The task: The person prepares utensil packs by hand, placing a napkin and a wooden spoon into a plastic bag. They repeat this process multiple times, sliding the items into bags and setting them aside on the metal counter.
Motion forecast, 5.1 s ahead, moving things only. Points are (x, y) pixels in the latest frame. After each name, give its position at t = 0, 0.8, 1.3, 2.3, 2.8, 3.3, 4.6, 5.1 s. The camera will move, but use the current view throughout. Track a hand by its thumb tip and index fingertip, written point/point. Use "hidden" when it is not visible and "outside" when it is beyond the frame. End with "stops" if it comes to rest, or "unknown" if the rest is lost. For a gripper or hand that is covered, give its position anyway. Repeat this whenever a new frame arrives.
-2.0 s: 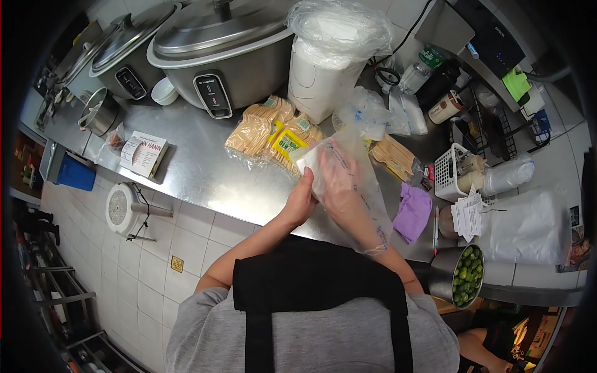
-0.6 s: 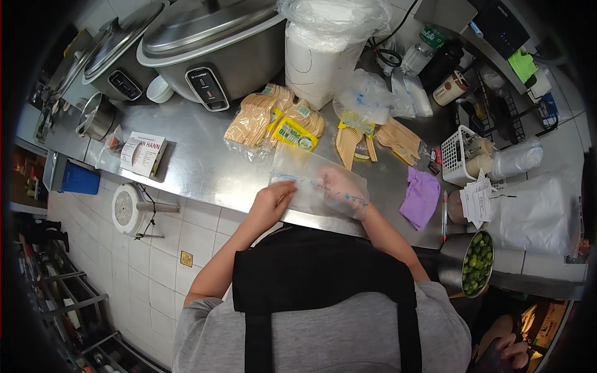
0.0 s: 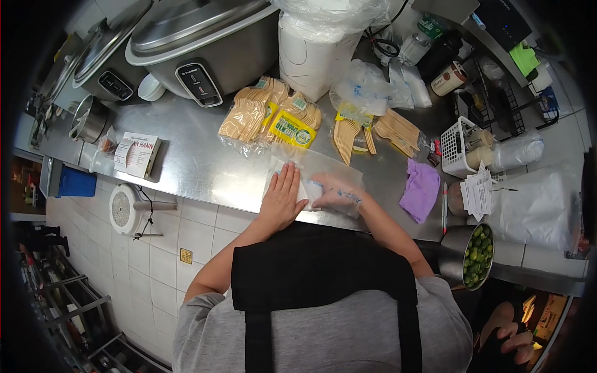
clear plastic bag with blue print: (315, 184) (316, 185) (321, 186) (324, 188) (323, 188) (323, 187) (348, 188) (339, 187)
white folded napkin: (300, 191) (302, 190) (303, 189) (304, 190) (304, 190) (303, 190) (315, 175) (304, 169)
right hand: (315, 205)/(316, 190) (315, 207)/(317, 190) (315, 210)/(318, 197) (315, 207)/(316, 194) (312, 206)/(316, 188) (311, 206)/(313, 188) (322, 199)/(327, 196) (317, 195)/(321, 191)

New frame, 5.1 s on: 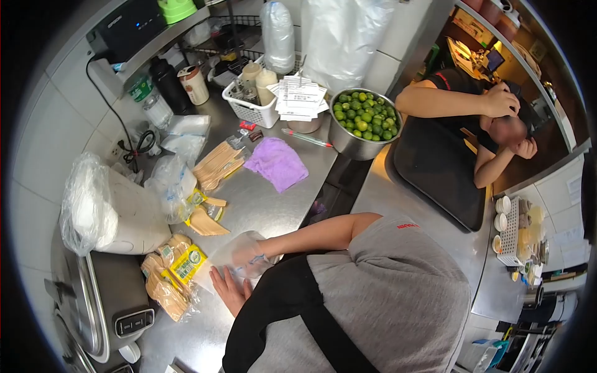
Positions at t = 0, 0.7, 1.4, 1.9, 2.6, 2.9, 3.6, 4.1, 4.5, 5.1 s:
white folded napkin: (218, 273) (236, 281) (229, 302) stops
wooden spoon: hidden hidden (209, 208) (223, 229) (202, 280) (184, 266) (205, 274) (216, 263) stops
left hand: (244, 280)/(224, 266) (247, 279)/(216, 274) (237, 280)/(209, 272) (224, 271)/(203, 262) (171, 295)/(173, 259) (162, 265)/(167, 245) (186, 273)/(180, 260) (192, 261)/(189, 245) (193, 266)/(190, 250) (195, 261)/(193, 246)
right hand: (245, 269)/(244, 264) (248, 234)/(245, 232) (218, 205)/(220, 204) (237, 230)/(238, 231) (235, 151)/(236, 150) (236, 152)/(236, 149) (244, 151)/(245, 148) (241, 155)/(240, 153) (232, 157)/(234, 155) (242, 151)/(241, 150)

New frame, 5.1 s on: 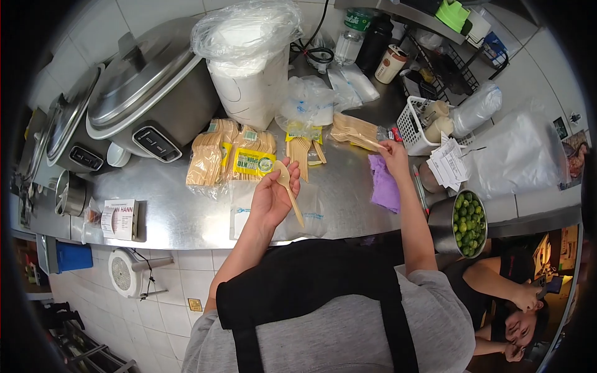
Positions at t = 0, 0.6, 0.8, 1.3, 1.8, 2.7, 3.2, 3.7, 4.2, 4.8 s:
clear plastic bag with blue print: (285, 212) (285, 212) (285, 212) (285, 212) (274, 207) (271, 193) (262, 161) (253, 175) (247, 172) (269, 166)
white folded napkin: (245, 222) (245, 222) (245, 222) (245, 222) (245, 222) (249, 216) (237, 188) (230, 206) (228, 204) (240, 201)
wooden spoon: (290, 191) (284, 188) (277, 186) (245, 199) (359, 189) (275, 206) (249, 185) (244, 205) (237, 205) (253, 209)
wooden fork: (365, 139) (372, 128) (281, 168) (245, 199) (359, 189) (275, 206) (249, 185) (244, 205) (237, 205) (253, 209)
left hand: (277, 171)/(286, 159) (259, 164)/(279, 154) (235, 161)/(261, 148) (199, 172)/(211, 165) (313, 219)/(318, 206) (273, 173)/(271, 172) (220, 158)/(221, 162) (211, 174)/(212, 175) (208, 177)/(208, 179) (209, 208)/(209, 203)
right hand: (382, 147)/(381, 145) (402, 141)/(400, 140) (320, 174)/(324, 174) (267, 207)/(258, 201) (388, 191)/(382, 191) (306, 200)/(303, 202) (291, 145)/(286, 142) (245, 147)/(236, 143) (241, 142)/(234, 133) (298, 130)/(299, 125)

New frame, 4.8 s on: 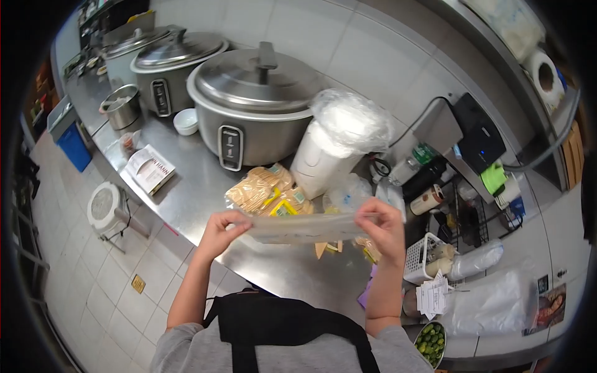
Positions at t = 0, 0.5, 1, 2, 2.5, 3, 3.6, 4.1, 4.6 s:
clear plastic bag with blue print: (303, 228) (315, 222) (287, 167) (332, 209) (308, 223) (291, 266) (292, 268) (283, 264) (283, 264)
white folded napkin: (264, 251) (263, 262) (279, 193) (329, 221) (286, 246) (255, 262) (259, 267) (266, 262) (277, 260)
wooden spoon: (288, 249) (294, 257) (277, 211) (315, 236) hidden hidden hidden hidden hidden
wooden fork: (288, 249) (294, 257) (277, 209) (315, 236) hidden hidden hidden hidden hidden
left hand: (251, 227)/(252, 223) (268, 232)/(279, 224) (244, 192)/(253, 188) (287, 205)/(290, 202) (266, 221)/(271, 220) (251, 270)/(252, 269) (248, 264)/(248, 267) (247, 258)/(245, 260) (254, 257)/(253, 237)
right hand: (357, 217)/(360, 215) (365, 188)/(369, 192) (354, 203)/(349, 181) (403, 225)/(399, 209) (362, 229)/(364, 223) (331, 275)/(336, 274) (331, 270)/(334, 271) (330, 266)/(331, 266) (330, 263)/(331, 267)

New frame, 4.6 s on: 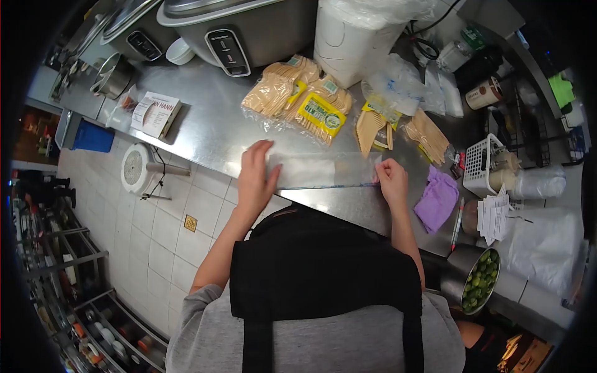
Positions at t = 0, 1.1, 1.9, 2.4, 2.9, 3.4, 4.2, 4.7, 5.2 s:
clear plastic bag with blue print: (323, 172) (362, 163) (353, 134) (363, 133) (361, 175) (355, 175) (347, 173) (355, 164) (356, 168)
white folded napkin: (307, 173) (337, 178) (341, 162) (351, 166) (361, 158) (355, 157) (348, 156) (358, 145) (361, 147)
wooden spoon: hidden (350, 186) (352, 161) (361, 165) hidden hidden hidden hidden hidden
wooden fork: hidden (349, 183) (352, 161) (361, 165) hidden hidden hidden hidden hidden
left hand: (282, 171)/(276, 146) (334, 197)/(342, 193) (336, 181)/(346, 164) (348, 154)/(357, 157) (340, 196)/(350, 190) (349, 180)/(341, 191) (334, 164)/(336, 176) (332, 145)/(362, 161) (354, 163)/(361, 165)
right hand: (379, 165)/(380, 170) (426, 109)/(423, 103) (356, 135)/(357, 130) (380, 126)/(378, 126) (371, 202)/(369, 197) (366, 189)/(365, 192) (354, 186)/(354, 189) (362, 181)/(360, 188) (363, 161)/(365, 153)

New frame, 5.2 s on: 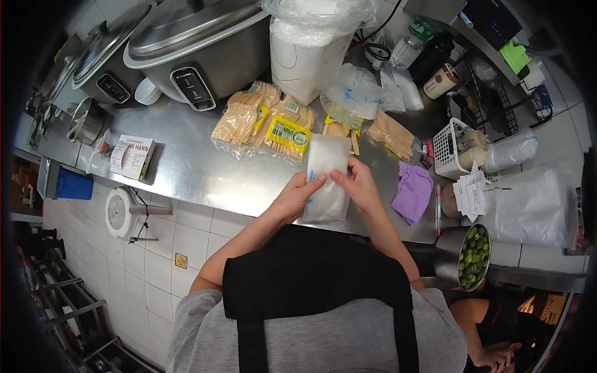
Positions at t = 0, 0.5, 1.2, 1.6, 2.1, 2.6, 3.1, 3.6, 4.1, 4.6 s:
clear plastic bag with blue print: (326, 178) (350, 156) (326, 179) (292, 173) (284, 177) (218, 155) (261, 132) (279, 150) (287, 150) (303, 160)
white folded napkin: (327, 159) (356, 135) (323, 159) (284, 155) (274, 160) (203, 144) (250, 114) (269, 127) (278, 128) (301, 142)
left hand: (323, 175)/(331, 175) (321, 196)/(332, 205) (316, 175)/(311, 184) (281, 171)/(287, 180) (272, 176)/(288, 180) (210, 159)/(232, 167) (249, 134)/(263, 146) (262, 143)/(280, 158) (273, 148)/(288, 158) (300, 159)/(302, 152)
right hand: (331, 171)/(333, 162) (357, 143)/(353, 140) (390, 144)/(389, 148) (529, 48)/(530, 57) (512, 32)/(506, 33) (532, 67)/(530, 73) (367, 77)/(371, 25) (283, 129)/(260, 87) (290, 127)/(299, 85) (310, 180)/(306, 174)

